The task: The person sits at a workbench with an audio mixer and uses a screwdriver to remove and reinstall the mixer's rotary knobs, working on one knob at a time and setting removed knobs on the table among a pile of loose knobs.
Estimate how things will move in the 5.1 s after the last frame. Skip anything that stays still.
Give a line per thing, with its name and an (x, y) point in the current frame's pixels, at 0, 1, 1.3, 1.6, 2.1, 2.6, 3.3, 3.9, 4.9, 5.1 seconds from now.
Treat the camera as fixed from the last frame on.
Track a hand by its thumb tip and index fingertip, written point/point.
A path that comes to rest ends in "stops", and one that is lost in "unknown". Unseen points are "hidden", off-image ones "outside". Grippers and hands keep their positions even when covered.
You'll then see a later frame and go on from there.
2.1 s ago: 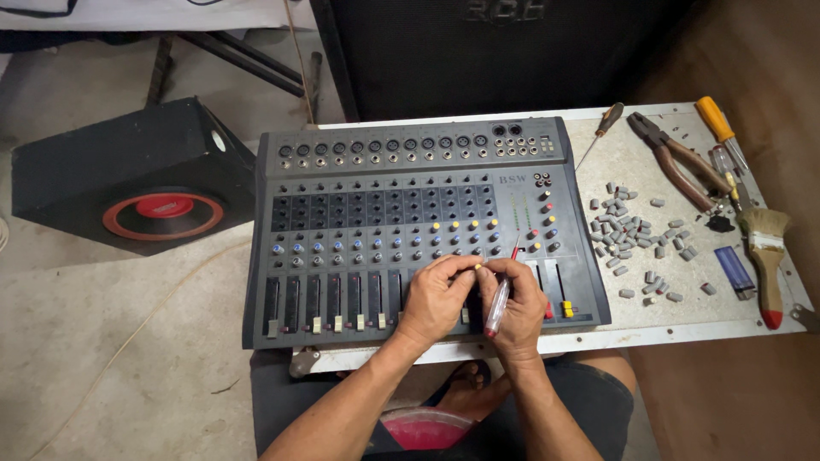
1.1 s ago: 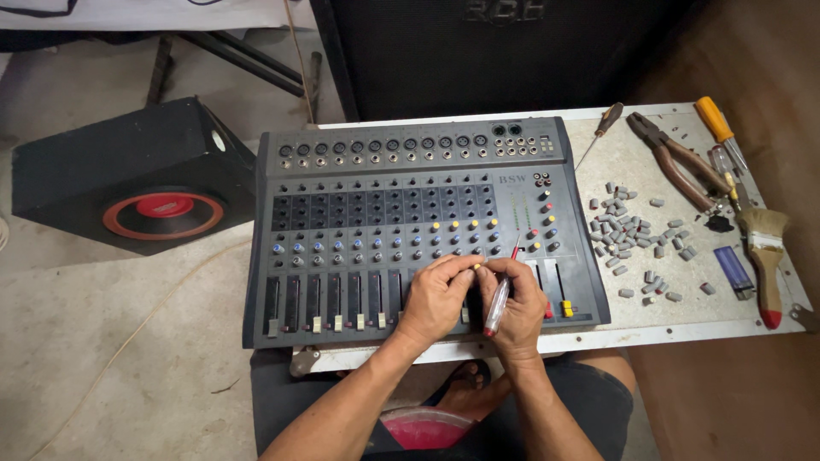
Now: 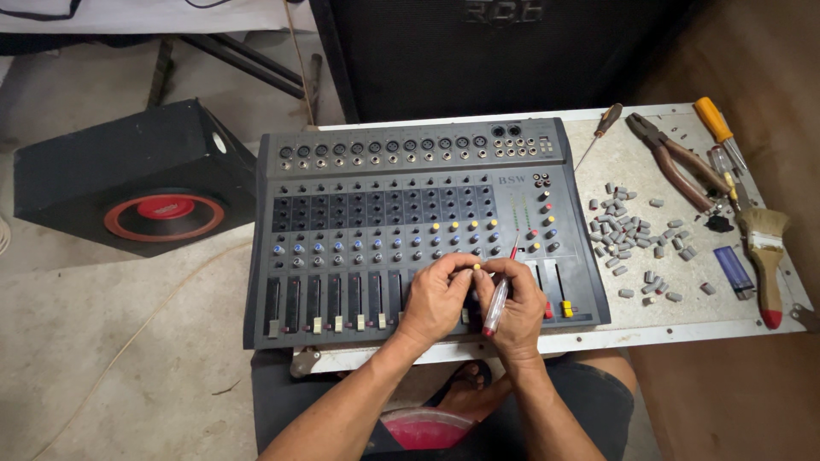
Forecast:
clear-handled tester screwdriver with red cap: (502, 291) (503, 291) (524, 305) (519, 301) stops
right hand: (478, 272)/(491, 264) (485, 268)/(495, 263) (506, 277)/(496, 261) stops

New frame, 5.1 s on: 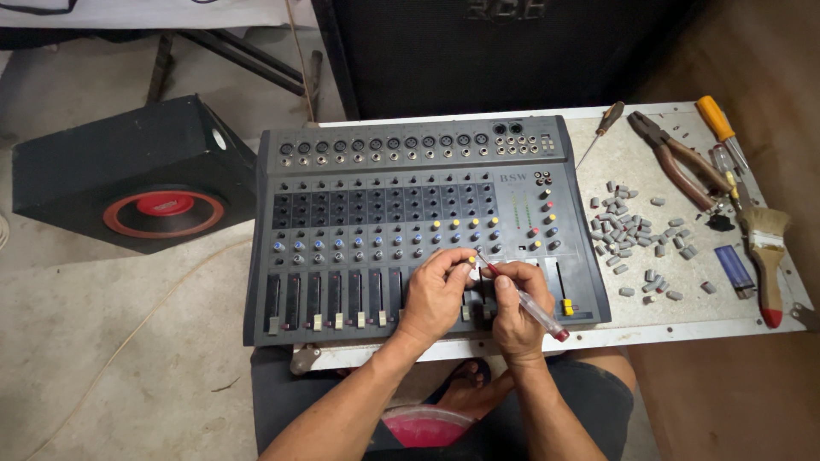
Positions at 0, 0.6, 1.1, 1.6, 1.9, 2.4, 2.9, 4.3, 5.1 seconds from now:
clear-handled tester screwdriver with red cap: (520, 296) (520, 297) (513, 306) (482, 313) (489, 296) (482, 305) (499, 387) (531, 400) (540, 407)
gray rotary knob with yellow cap: (471, 260) (466, 259) (458, 265) (448, 272) (428, 282) (389, 276) (416, 316) (449, 319) (459, 320)
left hand: (466, 265)/(473, 254) (468, 265)/(463, 256) (447, 251)/(451, 242) (434, 268)/(442, 260) (417, 269)/(422, 263) (371, 270)/(387, 266) (394, 306)/(413, 304) (430, 321)/(446, 314) (440, 317)/(458, 314)
right hand: (502, 276)/(502, 269) (501, 278)/(496, 269) (494, 288)/(493, 278) (451, 288)/(458, 281) (456, 283)/(456, 277) (442, 292)/(447, 281) (450, 353)/(456, 338) (482, 358)/(489, 340) (489, 364)/(501, 351)

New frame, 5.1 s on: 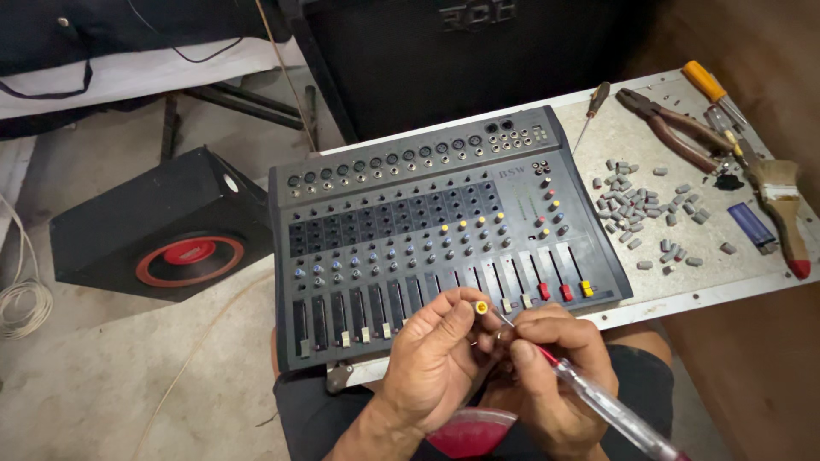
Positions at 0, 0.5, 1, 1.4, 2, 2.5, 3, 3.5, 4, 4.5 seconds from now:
clear-handled tester screwdriver with red cap: (582, 385) (581, 389) (562, 390) (574, 355) (577, 353) (571, 362) (563, 360) (560, 362) (548, 352) (534, 350)
gray rotary knob with yellow cap: (480, 307) (476, 316) (479, 318) (478, 322) (471, 312) (470, 307) (463, 311) (471, 317) (467, 314) (461, 318)
left hand: (461, 307)/(479, 301) (459, 316)/(475, 308) (464, 320)/(477, 308) (463, 320)/(476, 313) (453, 311)/(466, 302) (453, 310)/(467, 298) (445, 312)/(460, 303) (455, 315)/(469, 306) (453, 314)/(466, 302) (448, 311)/(459, 300)
right hand: (519, 348)/(530, 332) (513, 350)/(521, 342) (503, 345)/(513, 334) (515, 339)/(513, 330) (531, 332)/(528, 311) (525, 336)/(523, 319) (514, 332)/(514, 320) (508, 332)/(508, 322) (496, 326)/(498, 317) (505, 333)/(501, 318)

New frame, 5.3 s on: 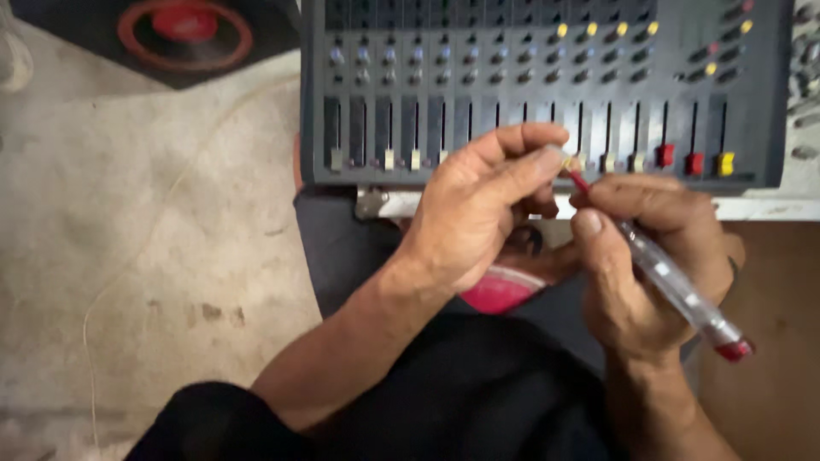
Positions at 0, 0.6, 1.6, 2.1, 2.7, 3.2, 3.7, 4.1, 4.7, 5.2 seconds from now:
clear-handled tester screwdriver with red cap: (644, 254) (645, 259) (696, 219) (699, 231) (686, 234) (675, 220) (652, 222) (641, 219) (651, 192) (640, 198)
gray rotary knob with yellow cap: (565, 161) (563, 164) (565, 157) (569, 158) (570, 155) (561, 157) (579, 173) (584, 167) (593, 168) (579, 180)
left hand: (545, 156)/(566, 136) (543, 154)/(560, 139) (539, 151)/(563, 141) (545, 150)/(570, 141) (547, 152)/(563, 137) (535, 149)/(552, 143) (549, 165)/(572, 157) (553, 165)/(566, 152) (573, 174)/(583, 157) (574, 183)/(586, 170)
right hand: (592, 211)/(616, 205) (591, 217)/(613, 204) (704, 215)/(669, 221) (687, 219)/(660, 220) (660, 214)/(645, 205) (622, 203)/(652, 173) (575, 203)/(628, 176) (581, 197)/(621, 173) (627, 174)/(615, 169) (603, 171)/(589, 172)

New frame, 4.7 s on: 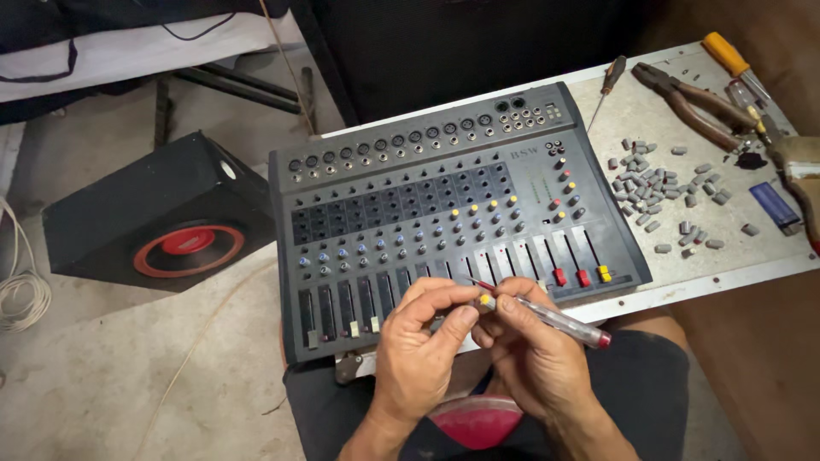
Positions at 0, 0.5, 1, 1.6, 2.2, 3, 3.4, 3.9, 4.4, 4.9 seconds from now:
clear-handled tester screwdriver with red cap: (533, 309) (532, 313) (526, 328) (520, 339) (521, 334) (511, 309) (507, 306) (505, 305) stops
gray rotary knob with yellow cap: (487, 302) (483, 311) (469, 308) (467, 307) (475, 304) hidden hidden hidden hidden hidden
left hand: (471, 311)/(475, 298) (476, 316)/(482, 305) (456, 308)/(465, 302) (447, 303)/(469, 305) (457, 302)/(475, 295) (432, 224)/(430, 216) (433, 223)/(433, 213) stops
right hand: (513, 300)/(506, 298) (500, 301)/(493, 302) (485, 330)/(502, 303) (473, 330)/(493, 310) (479, 319)/(492, 304) (483, 295)/(489, 283) (480, 294)/(482, 281) stops

